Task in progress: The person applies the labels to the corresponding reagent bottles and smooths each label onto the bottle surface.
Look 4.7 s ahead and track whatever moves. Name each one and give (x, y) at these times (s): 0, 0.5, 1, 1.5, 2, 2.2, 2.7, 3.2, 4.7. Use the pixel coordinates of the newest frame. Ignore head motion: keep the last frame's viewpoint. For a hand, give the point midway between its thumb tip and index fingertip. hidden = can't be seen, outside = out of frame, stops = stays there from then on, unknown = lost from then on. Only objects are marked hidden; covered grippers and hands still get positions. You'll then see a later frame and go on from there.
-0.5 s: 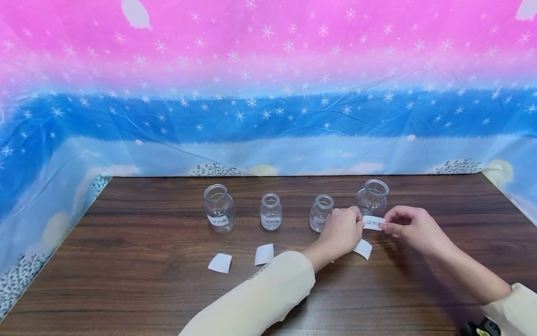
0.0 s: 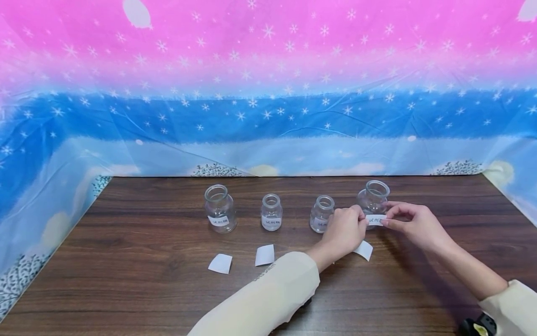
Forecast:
left hand: (355, 219) (354, 217) (352, 205) stops

